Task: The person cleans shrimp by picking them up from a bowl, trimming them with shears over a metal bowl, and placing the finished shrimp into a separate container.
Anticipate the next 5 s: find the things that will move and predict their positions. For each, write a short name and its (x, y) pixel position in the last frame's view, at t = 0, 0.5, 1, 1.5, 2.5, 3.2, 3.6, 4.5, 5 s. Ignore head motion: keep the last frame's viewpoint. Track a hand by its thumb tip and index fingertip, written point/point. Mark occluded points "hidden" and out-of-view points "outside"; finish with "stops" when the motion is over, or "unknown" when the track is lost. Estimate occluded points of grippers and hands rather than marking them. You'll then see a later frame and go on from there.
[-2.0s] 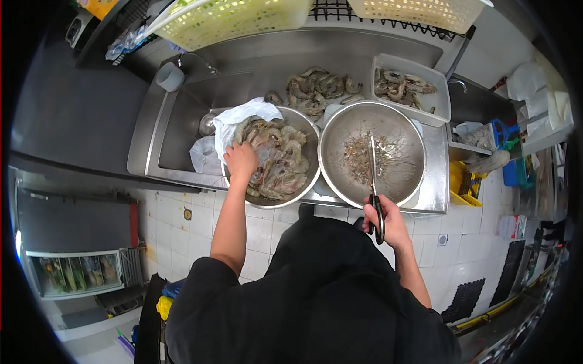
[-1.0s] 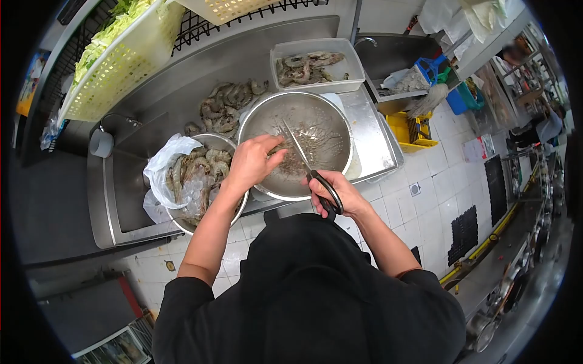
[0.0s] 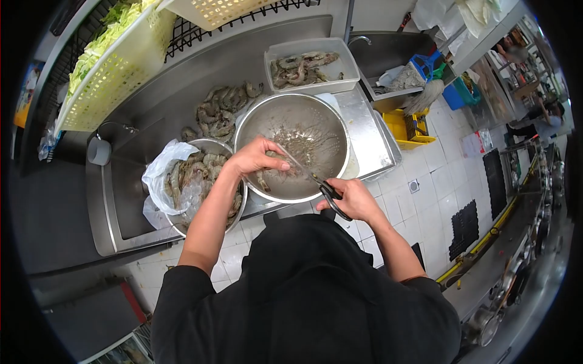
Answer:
black-handled kitchen shears: (319, 183) (331, 181) (308, 178) (290, 189) (321, 178) (318, 187) (305, 182) (279, 197) (293, 169)
raw grey shrimp: hidden hidden hidden (211, 142) (251, 136) (232, 97) hidden hidden hidden
raw grey shrimp: hidden hidden hidden hidden hidden hidden hidden (170, 144) (255, 147)
left hand: (286, 168)/(286, 161) (261, 82)/(265, 85) (176, 185)/(170, 182) (214, 139)/(207, 137) (238, 135)/(246, 136) (219, 96)/(223, 101) (168, 168)/(167, 167) (158, 153)/(158, 155) (249, 168)/(244, 148)
right hand: (318, 210)/(327, 189) (323, 199)/(328, 191) (304, 200)/(313, 186) (290, 203)/(284, 204) (316, 186)/(314, 197) (311, 201)/(314, 206) (299, 194)/(307, 204) (300, 206)/(273, 216) (307, 167)/(281, 189)

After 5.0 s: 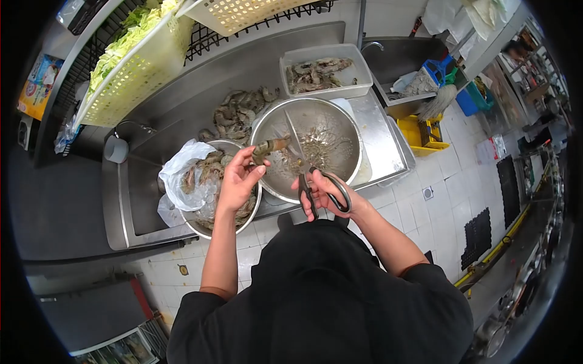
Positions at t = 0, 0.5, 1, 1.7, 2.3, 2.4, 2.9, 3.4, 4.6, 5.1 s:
black-handled kitchen shears: (305, 168) (311, 176) (315, 180) (335, 187) (334, 192) (333, 193) (332, 190) (314, 172) (296, 192) (316, 179)
raw grey shrimp: (270, 147) (276, 163) (280, 160) (282, 169) (287, 64) (294, 55) hidden hidden hidden hidden
raw grey shrimp: hidden hidden hidden hidden hidden hidden hidden hidden (234, 119) (274, 135)
left hand: (263, 167)/(259, 148) (288, 164)/(284, 155) (288, 163)/(284, 153) (301, 165)/(302, 165) (287, 56)/(284, 51) (285, 50)/(278, 43) (263, 87)/(265, 86) (204, 179)/(204, 178) (228, 133)/(235, 126) (284, 137)/(280, 128)
right hand: (319, 166)/(293, 188) (311, 184)/(304, 193) (315, 191)/(315, 196) (334, 214)/(341, 198) (327, 210)/(333, 199) (326, 211)/(332, 201) (326, 211)/(332, 198) (307, 191)/(315, 183) (297, 209)/(291, 204) (320, 185)/(305, 197)

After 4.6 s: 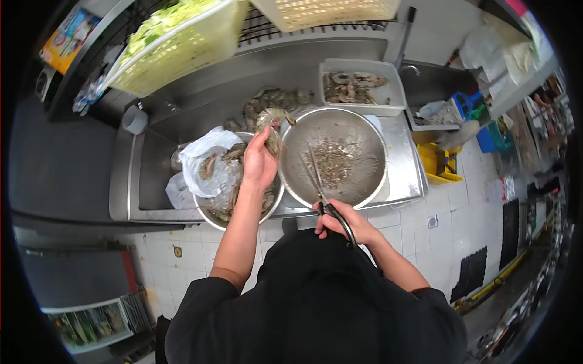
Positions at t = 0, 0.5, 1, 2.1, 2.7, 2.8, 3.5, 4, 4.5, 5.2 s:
black-handled kitchen shears: (323, 200) (344, 191) (345, 184) (362, 194) (350, 191) (344, 189) (335, 192) (338, 192) (338, 194) (351, 187)
white plastic bag: (201, 155) (201, 155) (201, 155) (201, 155) (201, 155) (201, 155) (198, 155) (195, 157) (203, 167) (203, 167)
raw grey shrimp: (274, 116) (311, 140) (309, 150) (345, 95) hidden hidden hidden hidden hidden hidden
raw grey shrimp: hidden hidden hidden hidden hidden hidden hidden hidden (265, 157) (323, 140)
left hand: (265, 128)/(273, 123) (320, 144)/(318, 134) (318, 154)/(315, 147) (341, 82)/(342, 88) (214, 164)/(211, 163) (214, 170)/(211, 165) (216, 169)/(216, 166) (215, 162)/(211, 164) (261, 159)/(259, 153) (320, 144)/(320, 137)
right hand: (322, 217)/(315, 210) (349, 197)/(330, 206) (347, 191)/(336, 202) (351, 202)/(353, 211) (341, 202)/(343, 205) (335, 201)/(338, 202) (326, 206)/(329, 204) (328, 205)/(331, 204) (331, 211)/(329, 205) (359, 191)/(336, 203)

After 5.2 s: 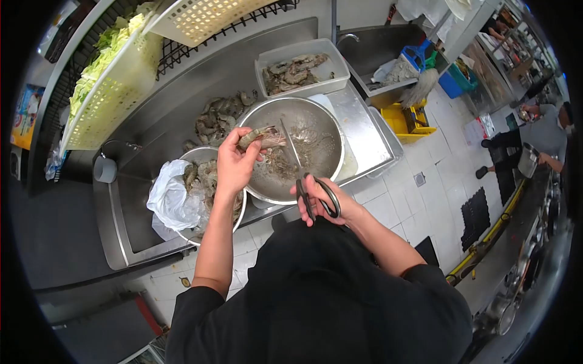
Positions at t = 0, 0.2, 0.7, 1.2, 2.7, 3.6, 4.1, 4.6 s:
black-handled kitchen shears: (302, 173) (305, 174) (315, 177) (315, 176) (296, 174) (308, 182) (312, 180) (300, 181)
raw grey shrimp: (261, 136) (264, 134) (275, 79) hidden hidden hidden hidden hidden
raw grey shrimp: hidden hidden hidden (211, 167) (262, 144) (257, 159) hidden hidden
left hand: (258, 141)/(257, 133) (263, 141)/(261, 136) (262, 79)/(268, 81) (204, 170)/(205, 160) (256, 152)/(255, 143) (257, 153)/(259, 155) (193, 146)/(191, 149) (185, 173)/(185, 165)
right hand: (309, 174)/(294, 192) (313, 175)/(301, 195) (310, 183)/(310, 197) (311, 184)/(311, 194) (306, 171)/(295, 193) (304, 205)/(313, 196) (302, 197)/(313, 191) (294, 200)/(304, 194)

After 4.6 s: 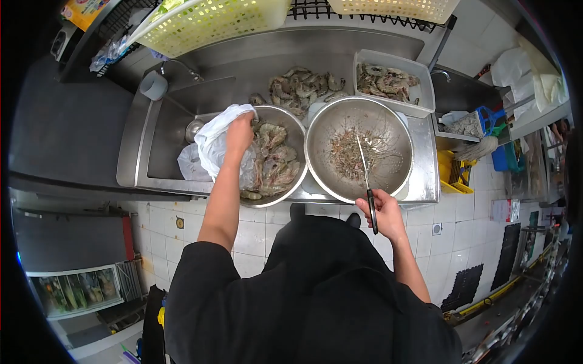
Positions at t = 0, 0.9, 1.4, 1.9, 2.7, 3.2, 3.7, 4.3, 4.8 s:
black-handled kitchen shears: (368, 186) (370, 171) (372, 182) (384, 193) (383, 192) (376, 192) (386, 195) (389, 192) (369, 180)
white plastic bag: (217, 136) (230, 140) stops
raw grey shrimp: (254, 121) (351, 134) (345, 150) (337, 146) (333, 150) (341, 156) (355, 114) hidden hidden
left hand: (248, 125)/(251, 117) (338, 137)/(335, 132) (353, 159)/(351, 146) (342, 159)/(345, 146) (345, 149)/(346, 142) (351, 170)/(355, 161) (359, 98)/(362, 107) (352, 159)/(351, 141) (285, 142)/(277, 128)
right hand: (357, 201)/(364, 198) (384, 175)/(351, 182) (379, 189)/(355, 195) (379, 204)/(375, 209) (381, 197)/(367, 205) (368, 219)/(382, 194) (375, 209)/(377, 205) (376, 204)/(380, 200) (358, 197)/(367, 186)

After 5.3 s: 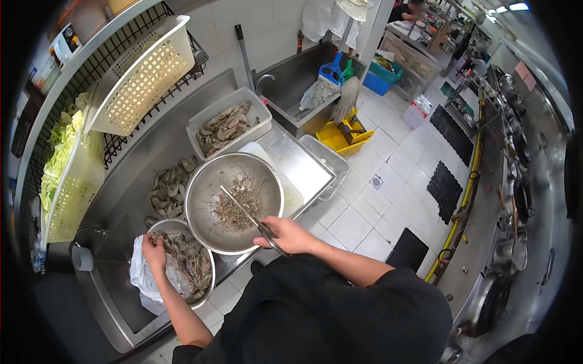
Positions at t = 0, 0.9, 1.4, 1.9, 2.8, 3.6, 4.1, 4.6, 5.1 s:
black-handled kitchen shears: (256, 223) (238, 226) (249, 217) (245, 226) (260, 220) (265, 218) (242, 227) (239, 239) (234, 217)
raw grey shrimp: (156, 238) (199, 209) (206, 212) (216, 213) (227, 212) hidden hidden hidden hidden
raw grey shrimp: hidden hidden hidden hidden hidden hidden (197, 246) (164, 229) (204, 212)
left hand: (160, 237)/(154, 233) (202, 209)/(196, 207) (199, 207)/(199, 205) (218, 207)/(216, 204) (224, 206)/(222, 203) (217, 215)/(213, 209) (201, 253)/(194, 246) (159, 231)/(159, 228) (197, 225)/(196, 213)
right hand: (256, 241)/(262, 229) (241, 231)/(241, 243) (246, 228)/(254, 237) (242, 246)/(255, 241) (255, 237)/(264, 237) (260, 233)/(267, 234) (240, 243)/(248, 240) (247, 255)/(243, 254) (241, 222)/(232, 237)

